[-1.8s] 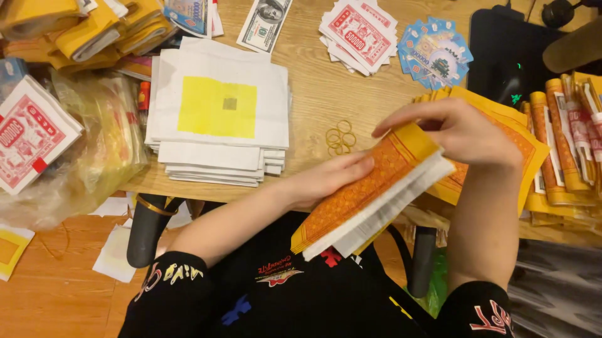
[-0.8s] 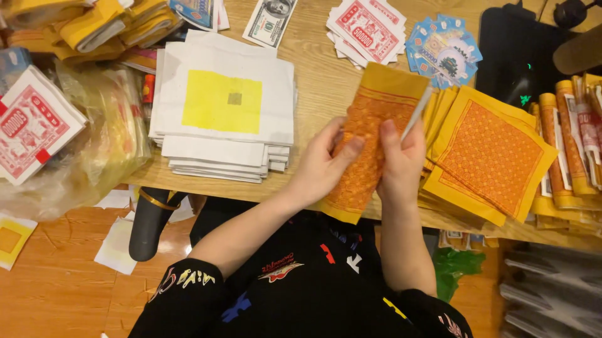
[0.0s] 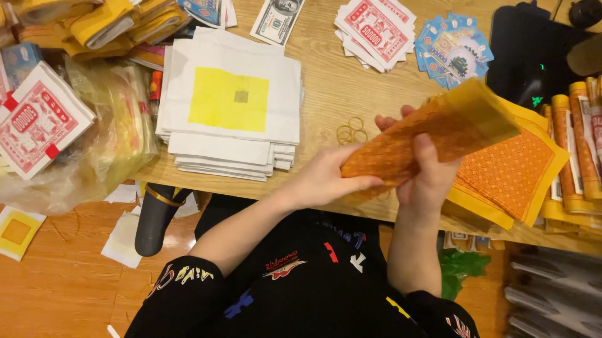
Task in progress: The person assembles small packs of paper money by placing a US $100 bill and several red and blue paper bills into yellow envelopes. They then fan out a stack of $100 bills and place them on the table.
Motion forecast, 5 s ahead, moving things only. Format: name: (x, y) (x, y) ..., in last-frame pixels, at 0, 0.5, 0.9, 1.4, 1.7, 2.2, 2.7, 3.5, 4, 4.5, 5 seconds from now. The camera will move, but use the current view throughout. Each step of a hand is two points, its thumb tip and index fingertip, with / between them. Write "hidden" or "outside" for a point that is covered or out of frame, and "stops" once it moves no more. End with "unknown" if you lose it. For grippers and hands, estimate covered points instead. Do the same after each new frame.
folded yellow-orange paper envelope: (428, 139) (464, 115) (450, 112) (408, 96) (417, 87) (356, 108) (349, 119) (346, 108) (342, 99) (302, 103) (300, 105)
single US $100 bill: (278, 17) outside (258, 22) (409, 74) (410, 79) (355, 106) (346, 114) (335, 103) (326, 110) (291, 100) (290, 100)
blue paper bill: (453, 50) (453, 50) (453, 50) (453, 50) (453, 50) (453, 50) (454, 50) (385, 96) (373, 98) hidden hidden
red and white paper bill: (376, 30) (376, 30) (376, 30) (376, 30) (376, 30) (376, 30) (376, 30) (376, 30) (376, 30) (368, 21) (377, 29)
left hand: (375, 183)/(378, 158) outside (307, 18)/outside (387, 102)/(400, 74) (389, 117)/(394, 78) (341, 108)/(340, 92) (336, 117)/(338, 101) (329, 103)/(338, 80) (324, 107)/(318, 85) (294, 100)/(298, 77) (291, 103)/(297, 84)
right hand: (417, 138)/(434, 110) (446, 117)/(463, 97) (435, 112)/(449, 93) (406, 98)/(407, 83) (405, 90)/(403, 69) (434, 33)/(431, 11) (450, 65)/(465, 40) (369, 91)/(369, 91) (397, 100)/(375, 76) (369, 27)/(376, 10) (397, 10)/(396, 16)

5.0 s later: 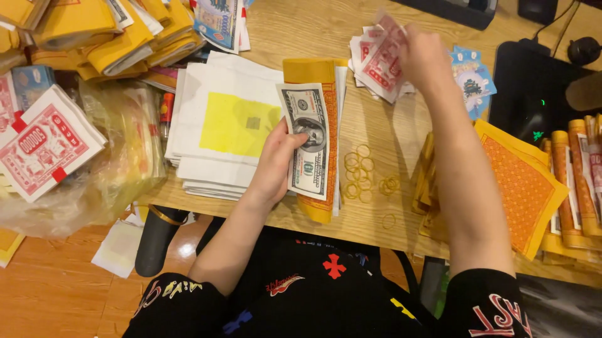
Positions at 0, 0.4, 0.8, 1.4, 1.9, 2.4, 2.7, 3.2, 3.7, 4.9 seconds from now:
folded yellow-orange paper envelope: (312, 138) (316, 131) (338, 144) (371, 159) (342, 159) (353, 174) (358, 181) (367, 165) (386, 160) (415, 164)
single US $100 bill: (307, 140) (312, 128) (332, 141) (361, 175) (339, 167) (349, 178) (354, 186) (365, 173) (378, 176) (401, 178)
red and white paper bill: (387, 58) (407, 46) (369, 148) (370, 186) (351, 179) (357, 185) (364, 194) (373, 180) (379, 187) (399, 188)
thin yellow rubber band: hidden hidden hidden hidden hidden (385, 172) (397, 182) (425, 179) (392, 180) (403, 185)
left hand: (304, 136)/(310, 117) (306, 128)/(307, 110) (319, 141)/(330, 120) (356, 169)/(356, 145) (335, 157)/(343, 132) (346, 166)/(356, 145) (356, 173)/(367, 153) (366, 162)/(367, 139) (380, 174)/(368, 144) (390, 177)/(387, 129)
right hand: (408, 43)/(406, 49) (424, 54)/(433, 72) (359, 169)/(350, 153) (401, 176)/(388, 153) (376, 179)/(377, 155) (378, 172)/(379, 166) (388, 174)/(378, 172) (399, 184)/(416, 148) (387, 175)/(410, 151) (413, 177)/(435, 163)

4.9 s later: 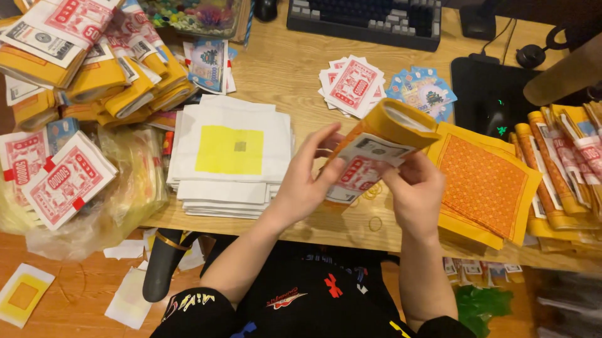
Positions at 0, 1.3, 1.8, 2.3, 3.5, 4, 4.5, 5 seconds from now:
folded yellow-orange paper envelope: (374, 155) (61, 142) (41, 113) (30, 96) hidden hidden hidden hidden
single US $100 bill: (364, 168) (67, 151) (40, 108) (23, 83) hidden hidden hidden hidden
red and white paper bill: (360, 175) (34, 112) hidden hidden hidden hidden hidden hidden
left hand: (343, 160)/(337, 124) outside/(17, 108) unknown
right hand: (374, 166)/(389, 150) (350, 193)/(342, 187) (379, 182)/(369, 179) (377, 192)/(366, 187) (373, 192)/(364, 189) (371, 191)/(361, 188) (366, 197)/(357, 195) (364, 196)/(355, 195)

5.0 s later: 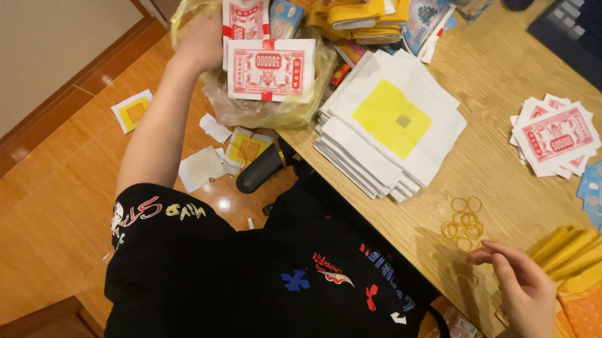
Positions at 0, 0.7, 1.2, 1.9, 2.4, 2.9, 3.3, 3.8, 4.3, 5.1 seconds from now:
stack of $100 bills: hidden hidden (238, 28) (446, 179) (483, 217) (468, 212) (452, 248) (457, 235) (433, 165) (385, 90)
stack of $100 bills: hidden hidden (239, 28) (429, 179) (477, 213) (473, 200) (464, 248) (536, 271) (499, 214) (499, 214)
left hand: (245, 40)/(230, 20) (224, 8)/outside outside (448, 197)/(450, 161) (490, 220)/(498, 202) (486, 208)/(509, 190) (476, 245)/(497, 232) (462, 234)/(469, 232) (429, 163)/(442, 151) (380, 89)/(389, 81)
right hand: (496, 255)/(483, 245) (505, 254)/(492, 246) (502, 257)/(490, 247) (474, 219)/(490, 192) (476, 231)/(528, 199) (437, 246)/(507, 201) (498, 250)/(501, 232) outside outside outside

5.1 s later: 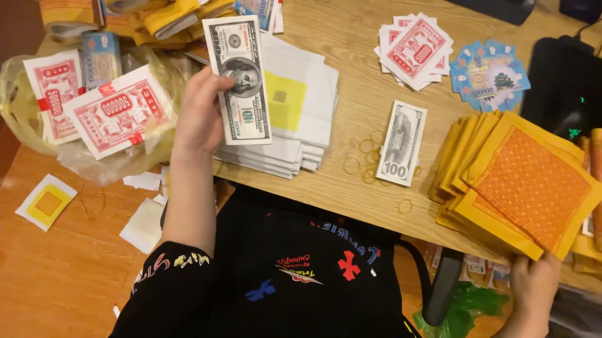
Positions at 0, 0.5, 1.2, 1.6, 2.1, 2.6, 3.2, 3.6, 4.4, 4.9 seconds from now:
stack of $100 bills: (238, 81) (277, 108) (277, 108) (269, 93) (257, 115) (269, 110) (71, 68) (88, 86) (334, 136) (359, 152)
red lighter: (206, 78) (206, 78) (206, 78) (206, 78) (206, 78) (206, 78) hidden hidden (478, 115) (394, 173)
left hand: (232, 82)/(237, 71) (272, 103)/(274, 110) (272, 106)/(279, 107) (265, 87)/(269, 89) (254, 110)/(248, 107) (263, 105)/(258, 100) (73, 77)/(64, 62) (69, 69)/(91, 43) (326, 110)/(361, 105) (361, 130)/(392, 129)
right hand: (527, 256)/(537, 231) outside (516, 150)/(524, 131) (521, 150)/(524, 140) (516, 147)/(516, 146) (505, 115)/(503, 102) (205, 81)/(204, 79) (198, 67)/(197, 67) (493, 142)/(449, 119) (381, 179)/(387, 161)

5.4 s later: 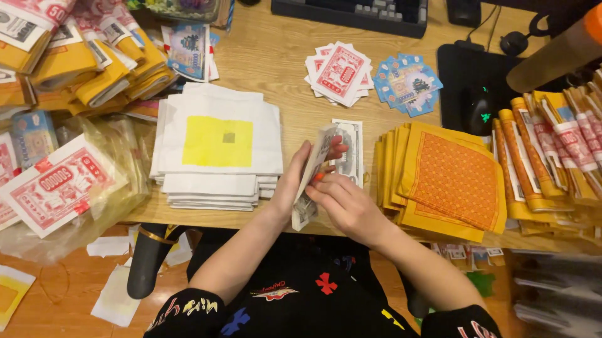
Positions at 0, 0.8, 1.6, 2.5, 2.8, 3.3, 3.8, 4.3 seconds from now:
stack of $100 bills: (313, 177) (317, 150) (320, 205) (324, 188) (312, 170) (313, 188) (300, 186) (299, 180)
red lighter: (323, 174) (382, 202) (363, 165) (325, 179) (313, 183) (312, 190) (310, 198) hidden
left hand: (311, 145)/(340, 141) (291, 139)/(285, 124) (325, 173)/(350, 185) (308, 149)/(345, 148) (280, 124)/(337, 130) (279, 156)/(327, 144) (274, 145)/(326, 146) (281, 147)/(312, 130)
right hand: (316, 199)/(308, 193) (373, 197)/(370, 173) (345, 178)/(344, 149) (324, 193)/(314, 188) (313, 184)/(321, 171) (312, 207)/(304, 201) (311, 204)/(315, 187) (298, 205)/(297, 202)

